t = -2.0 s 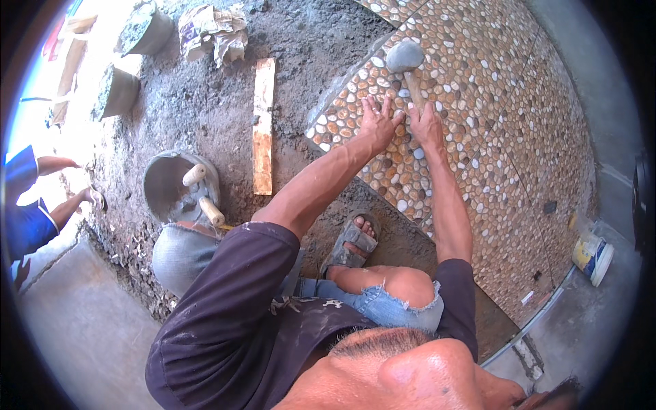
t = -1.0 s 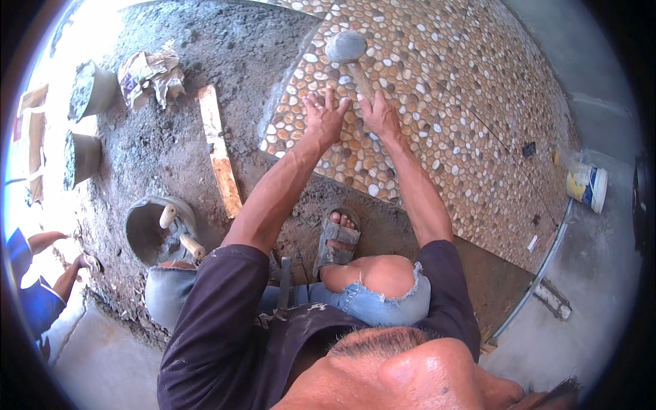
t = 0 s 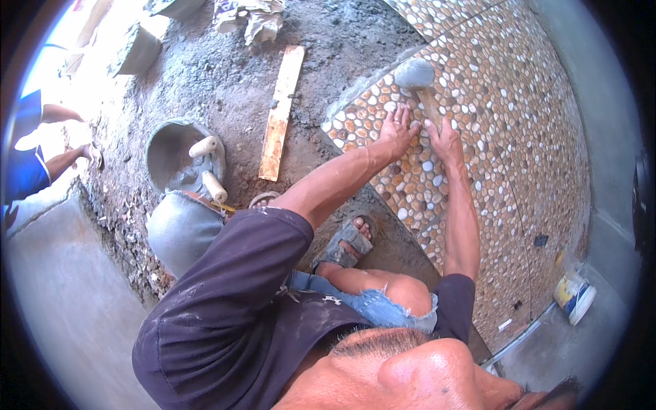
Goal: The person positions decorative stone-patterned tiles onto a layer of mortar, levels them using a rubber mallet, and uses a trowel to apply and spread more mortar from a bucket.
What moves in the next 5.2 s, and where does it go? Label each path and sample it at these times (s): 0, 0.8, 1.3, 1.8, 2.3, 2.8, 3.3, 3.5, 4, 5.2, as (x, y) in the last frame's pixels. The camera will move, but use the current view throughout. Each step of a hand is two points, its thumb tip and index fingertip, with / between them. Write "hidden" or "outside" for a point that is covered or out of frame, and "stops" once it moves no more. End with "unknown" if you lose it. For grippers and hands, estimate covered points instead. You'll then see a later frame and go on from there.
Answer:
rubber mallet with grey head and wooden handle: (421, 87) (447, 106) (457, 105) (454, 139) (452, 95) (455, 92) (444, 87) (445, 88) (443, 84) (392, 180)
left hand: (403, 144)/(419, 122) (397, 153)/(417, 122) (396, 140)/(413, 122) (396, 141)/(413, 121) (407, 143)/(424, 116) (416, 135)/(428, 116) (417, 132)/(429, 115) (417, 131)/(427, 114) (413, 137)/(426, 114) (398, 115)/(424, 110)
right hand: (428, 122)/(438, 124) (438, 135)/(445, 140) (446, 132)/(450, 142) (435, 166)/(436, 174) (441, 124)/(449, 130) (440, 119)/(448, 127) (434, 115)/(441, 125) (436, 116)/(442, 126) (430, 112)/(438, 122) (383, 212)/(394, 216)

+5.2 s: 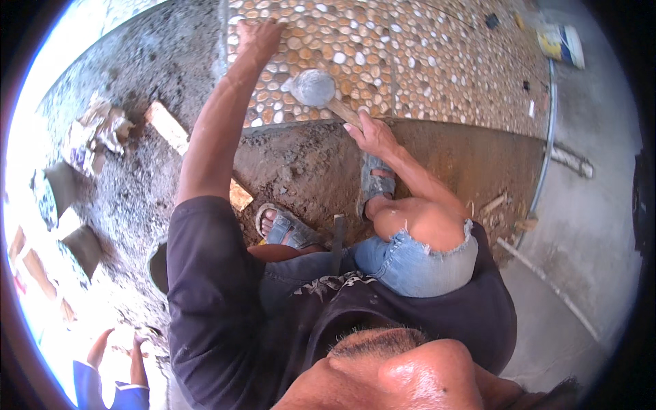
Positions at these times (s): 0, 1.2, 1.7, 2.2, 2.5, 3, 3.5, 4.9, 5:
rubber mallet with grey head and wooden handle: (325, 97) (328, 97) (346, 109) (350, 109) (349, 110) (339, 109) (331, 104) (361, 84) (359, 80)
right hand: (346, 127)/(359, 120) (351, 127)/(360, 116) (367, 139)/(377, 130) (369, 137)/(377, 132) (368, 138)/(377, 133) (361, 134)/(371, 129) (357, 131)/(367, 121) (375, 114)/(384, 107) (373, 111)/(382, 105)

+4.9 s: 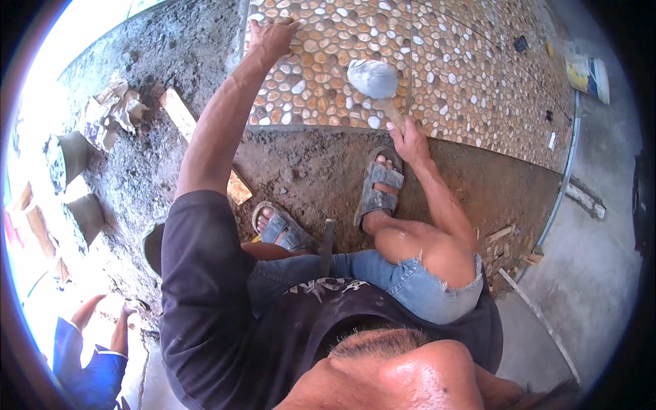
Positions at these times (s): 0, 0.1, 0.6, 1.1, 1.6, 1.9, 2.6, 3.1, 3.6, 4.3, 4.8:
rubber mallet with grey head and wooden handle: (380, 92) (379, 87) (379, 78) (332, 94) (303, 92) (317, 85) (337, 37) outside outside (389, 42) (379, 21)
left hand: (290, 47)/(302, 18) (288, 47)/(300, 18) (290, 50)/(297, 22) (290, 47)/(296, 18) (294, 49)/(301, 20) (294, 48)/(302, 19) (290, 48)/(291, 22) (285, 40)/(286, 24) (286, 40)/(293, 24) (344, 64)/(343, 27) (339, 64)/(340, 27)
right hand: (390, 124)/(401, 119) (389, 121)/(400, 116) (388, 112)/(399, 109) (352, 120)/(367, 113) (334, 115)/(346, 105) (345, 111)/(357, 102) (356, 68)/(368, 63) (329, 24)/(344, 22) (341, 27)/(355, 27) (403, 77)/(410, 78) (394, 56)/(400, 55)

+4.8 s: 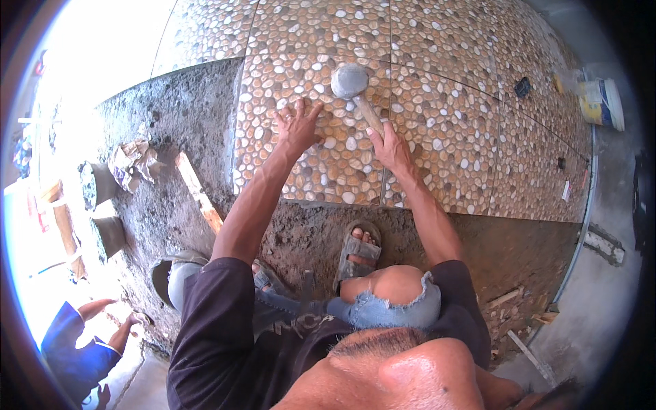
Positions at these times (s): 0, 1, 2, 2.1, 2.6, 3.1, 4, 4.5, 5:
rubber mallet with grey head and wooden handle: (357, 95) (468, 133) stops
right hand: (371, 131)/(382, 128) (454, 158)/(466, 153) (506, 150)/(509, 154) (510, 142)/(511, 143) (505, 100)/(509, 102) (507, 105)/(507, 106) (386, 53)/(388, 53) stops

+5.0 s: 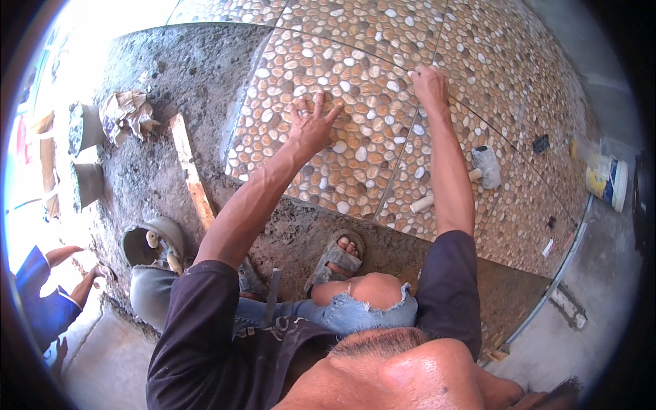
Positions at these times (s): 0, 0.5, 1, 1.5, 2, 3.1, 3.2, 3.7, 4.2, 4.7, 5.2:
right hand: (417, 71)/(422, 70) (320, 28)/(319, 19) (290, 19)/(292, 22) (282, 24)/(281, 28) (294, 27)/(295, 20) (526, 148)/(530, 152) (528, 135)/(531, 136) (433, 90)/(431, 91) (423, 88)/(424, 91) (434, 89)/(434, 86) (453, 84)/(453, 81)

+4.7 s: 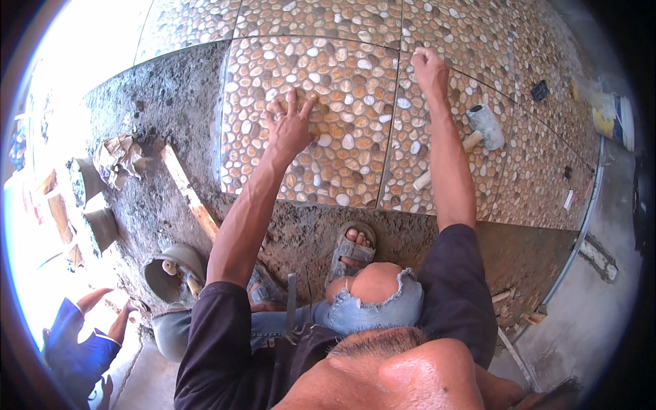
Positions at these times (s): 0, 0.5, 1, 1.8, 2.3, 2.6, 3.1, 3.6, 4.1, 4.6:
right hand: (413, 55)/(413, 52) (429, 44)/(430, 42) (388, 196)/(390, 192) (384, 195)/(389, 182) (359, 164)/(363, 133) (363, 163)/(363, 128) (360, 169)/(354, 121) (368, 168)/(354, 114) (366, 170)/(350, 116) (359, 165)/(345, 120)

